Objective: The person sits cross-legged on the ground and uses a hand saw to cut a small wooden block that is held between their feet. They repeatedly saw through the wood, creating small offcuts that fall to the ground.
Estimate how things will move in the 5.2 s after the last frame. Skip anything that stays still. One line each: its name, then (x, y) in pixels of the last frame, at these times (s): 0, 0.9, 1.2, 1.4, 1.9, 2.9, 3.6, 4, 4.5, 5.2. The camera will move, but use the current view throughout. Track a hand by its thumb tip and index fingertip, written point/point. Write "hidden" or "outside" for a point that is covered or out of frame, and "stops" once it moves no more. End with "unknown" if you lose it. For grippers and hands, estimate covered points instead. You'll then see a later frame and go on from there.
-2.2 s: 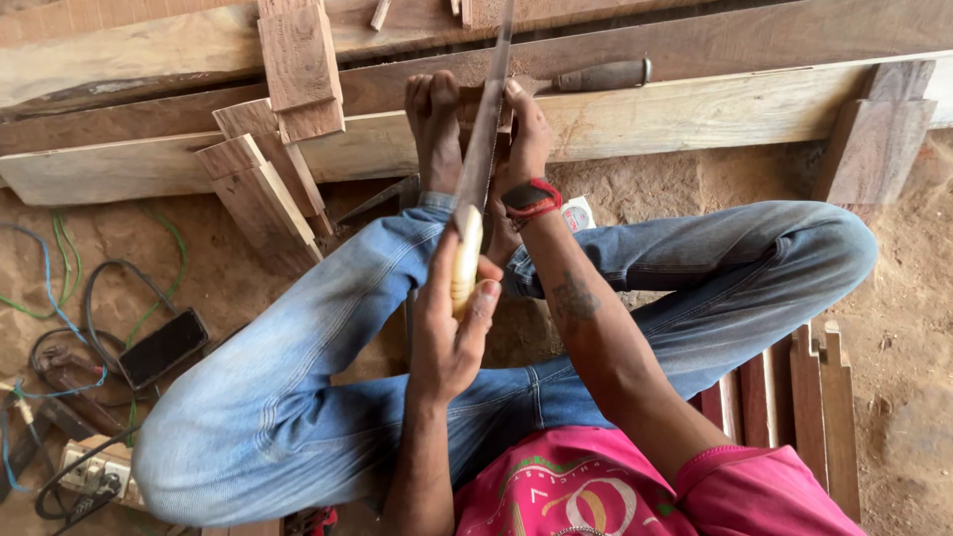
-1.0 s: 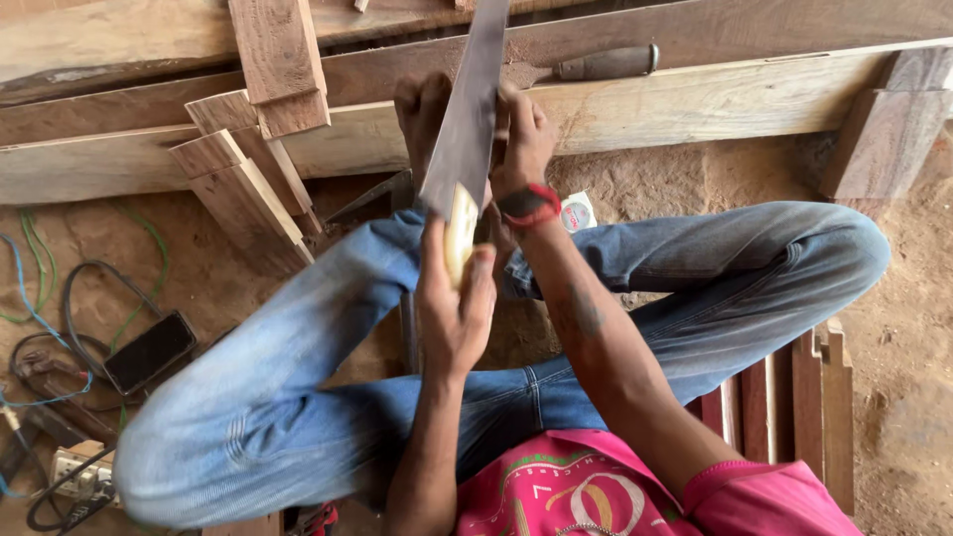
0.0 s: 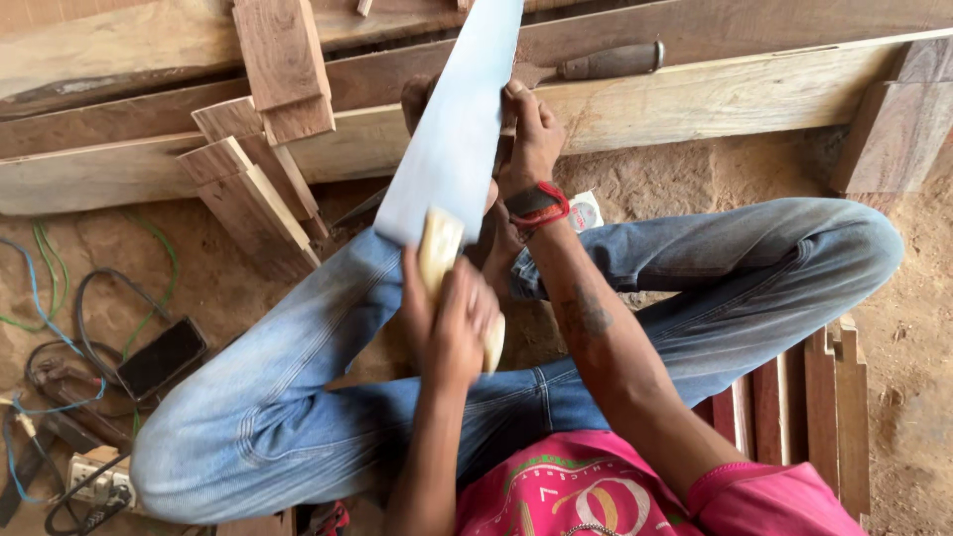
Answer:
hand saw with cream handle: (450, 171) (459, 264) (466, 252) (496, 140) (465, 274) (482, 164) (471, 254) (501, 69) (484, 179) (502, 96)
left hand: (458, 280)/(428, 238) (465, 427)/(433, 395) (483, 397)/(457, 366) (512, 249)/(485, 207) (465, 403)/(432, 363) (503, 144)/(464, 100) (491, 376)/(459, 335) (512, 179)/(489, 136) (497, 293)/(477, 254) (517, 197)/(496, 159)
right hand: (517, 86)/(513, 101) (548, 84)/(523, 103) (556, 68)/(527, 95) (558, 60)/(527, 91) (564, 58)/(529, 84) (560, 61)/(525, 87) (561, 63)/(526, 94) (552, 58)/(521, 94) (553, 58)/(521, 94) (541, 61)/(516, 89)

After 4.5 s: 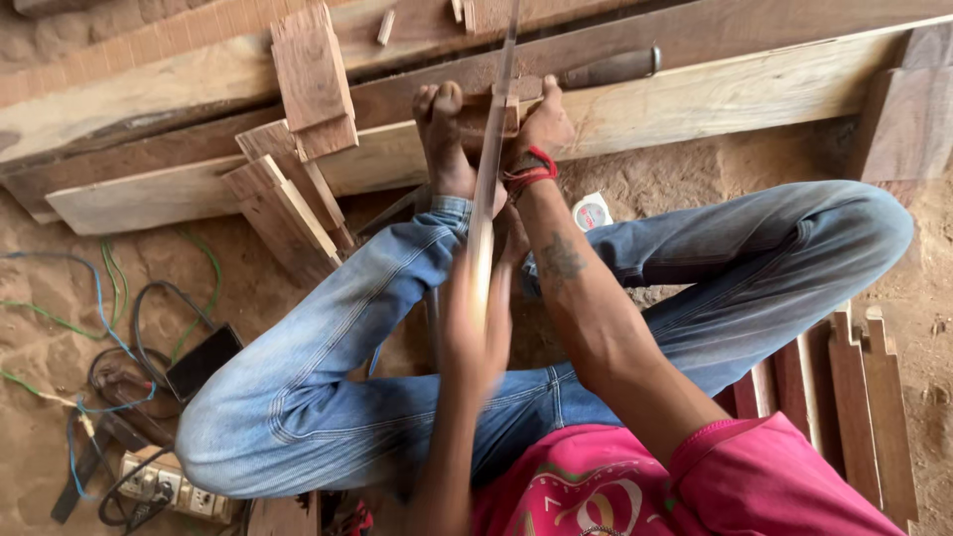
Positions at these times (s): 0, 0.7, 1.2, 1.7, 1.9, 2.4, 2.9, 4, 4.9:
hand saw with cream handle: (488, 176) (502, 100) (478, 221) (460, 292) (499, 123) (470, 264) (480, 307) (469, 274) (504, 109)
left hand: (503, 281)/(485, 246) (520, 192)/(500, 158) (494, 323)/(468, 288) (476, 399)/(447, 359) (515, 210)/(491, 167) (489, 369)/(465, 336) (452, 92)/(452, 90) (451, 112)/(452, 118) (525, 192)/(497, 160)
right hand: (559, 71)/(531, 106) (548, 75)/(527, 103) (543, 79)/(525, 107) (546, 80)/(531, 88) (547, 77)/(531, 84) (545, 74)/(529, 88) (552, 65)/(539, 90) (547, 82)/(532, 110) (565, 75)/(538, 108)

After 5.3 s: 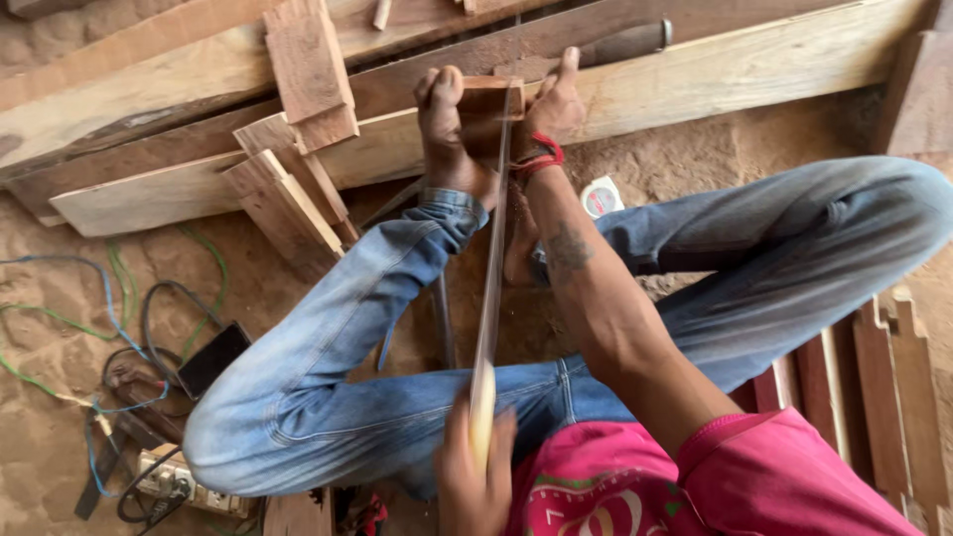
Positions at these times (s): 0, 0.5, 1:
hand saw with cream handle: (493, 275) (488, 252) (497, 170)
left hand: (508, 402)/(481, 363) (510, 368)/(482, 342) (524, 255)/(492, 229)

